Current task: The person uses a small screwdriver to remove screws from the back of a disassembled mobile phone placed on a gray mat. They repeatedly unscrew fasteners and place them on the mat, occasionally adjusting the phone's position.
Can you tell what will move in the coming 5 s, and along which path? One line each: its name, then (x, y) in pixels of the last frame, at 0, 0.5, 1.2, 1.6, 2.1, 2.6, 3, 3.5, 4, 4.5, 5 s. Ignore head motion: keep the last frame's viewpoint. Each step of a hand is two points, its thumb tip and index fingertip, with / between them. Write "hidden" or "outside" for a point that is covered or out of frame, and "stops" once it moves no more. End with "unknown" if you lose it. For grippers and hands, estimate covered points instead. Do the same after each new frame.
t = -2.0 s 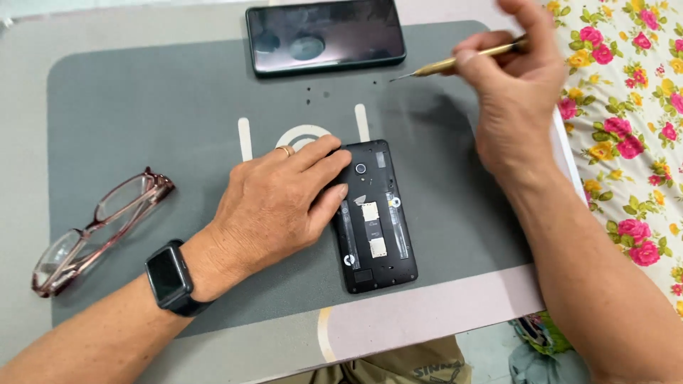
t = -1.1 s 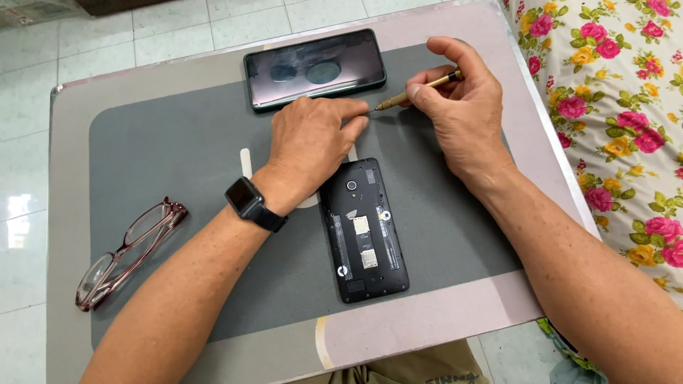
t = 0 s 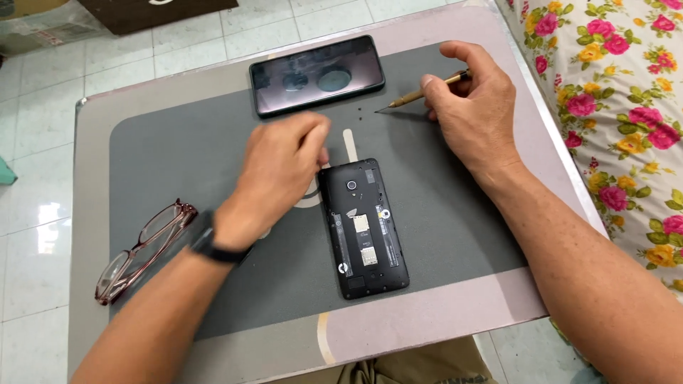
small gold screwdriver: (425, 93) (436, 93) (386, 140) (382, 141) (376, 141) (359, 151) (358, 155) (376, 139) (357, 153) (366, 146) (358, 145)
left hand: (316, 129)/(320, 155) (316, 197)/(315, 172) (341, 228)/(332, 194) (342, 229)/(333, 194) (343, 229)/(331, 194) (340, 229)/(331, 195) (340, 229)/(331, 195) (340, 228)/(330, 195) (340, 228)/(330, 195) (341, 228)/(332, 194) (343, 215)/(342, 186)
right hand: (428, 79)/(436, 51) (443, 73)/(442, 49) (392, 112)/(373, 114) (387, 117)/(370, 119) (376, 120)/(363, 117) (366, 138)/(345, 142) (355, 132)/(338, 138) (369, 129)/(361, 116) (353, 127)/(339, 128) (363, 132)/(347, 126) (352, 118)/(333, 97)

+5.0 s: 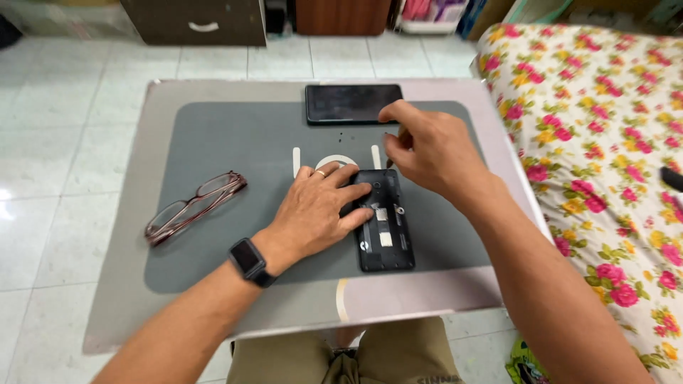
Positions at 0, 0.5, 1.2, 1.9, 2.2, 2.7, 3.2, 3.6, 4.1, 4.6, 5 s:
left hand: (371, 209)/(370, 189) (388, 241)/(370, 203) (388, 250)/(372, 213) unknown

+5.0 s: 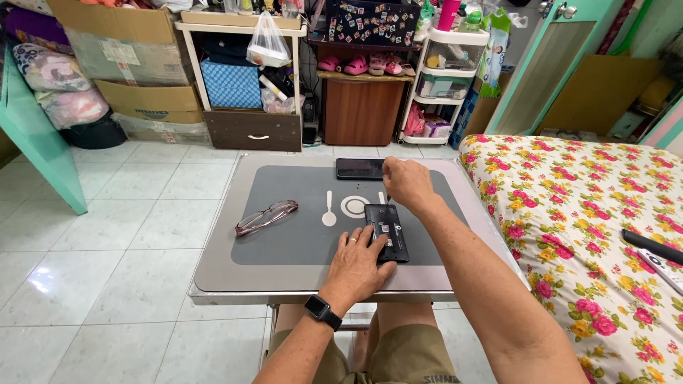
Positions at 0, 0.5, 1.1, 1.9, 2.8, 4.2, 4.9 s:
left hand: (393, 263)/(386, 238) (394, 262)/(386, 238) (390, 262)/(382, 236) (390, 261)/(382, 234) (391, 261)/(382, 235) (378, 293)/(403, 266) (380, 234)/(371, 209)

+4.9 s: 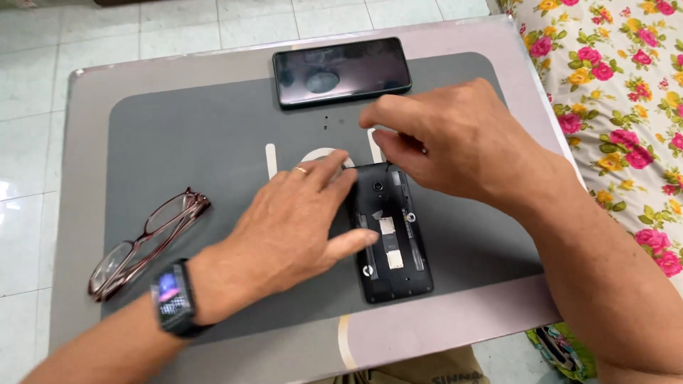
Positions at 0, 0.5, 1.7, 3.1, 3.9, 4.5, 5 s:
left hand: (373, 237)/(351, 176) (374, 236)/(352, 176) (378, 248)/(360, 177) stops
right hand: (387, 129)/(374, 129) (397, 134)/(389, 125) (404, 128)/(388, 130) (415, 128)/(387, 128) (410, 134)/(382, 129) (417, 137)/(378, 129) (404, 122)/(396, 131)

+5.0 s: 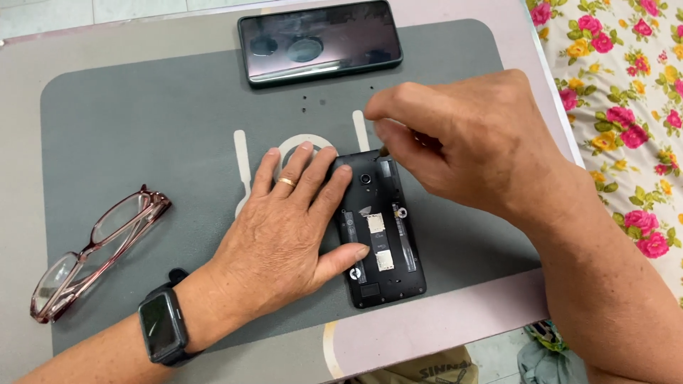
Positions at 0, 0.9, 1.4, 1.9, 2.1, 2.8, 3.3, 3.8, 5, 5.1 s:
left hand: (365, 249)/(345, 168) (367, 250)/(344, 170) (369, 249)/(344, 168) (368, 249)/(343, 169) (367, 247)/(344, 168) (360, 248)/(345, 170) (363, 248)/(345, 170) (364, 249)/(343, 170) (337, 214)/(333, 170) (325, 205)/(334, 167)
right hand: (393, 109)/(384, 119) (411, 126)/(366, 122) (390, 111)/(380, 112) (384, 116)/(383, 112) (407, 117)/(370, 119) (409, 126)/(366, 118) (394, 125)/(355, 115) (373, 139)/(347, 121) (399, 129)/(359, 105) (375, 124)/(369, 103)

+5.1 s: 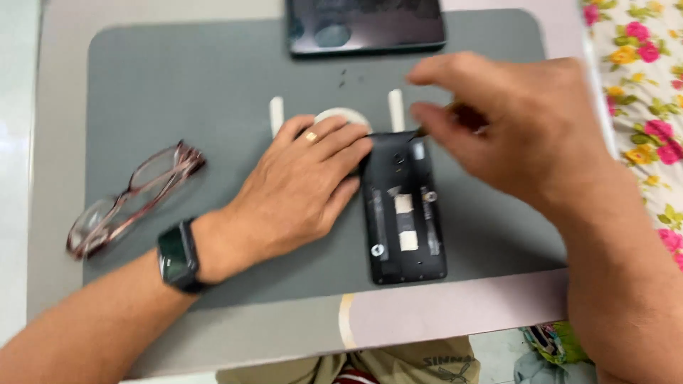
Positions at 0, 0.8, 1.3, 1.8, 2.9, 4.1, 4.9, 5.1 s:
small gold screwdriver: (443, 119) (452, 111) (451, 113) (444, 118) (445, 111) (445, 114) (458, 105) (469, 81)
left hand: (357, 180)/(371, 144) (333, 164)/(364, 145) (338, 162)/(366, 146) (345, 161)/(369, 142) (349, 165)/(369, 143) stops
right hand: (420, 103)/(418, 80) (452, 94)/(432, 78) (436, 99)/(429, 78) (431, 96)/(421, 84) (440, 101)/(416, 74) (453, 111)/(418, 77) (458, 99)/(432, 62) (463, 73)/(462, 23)

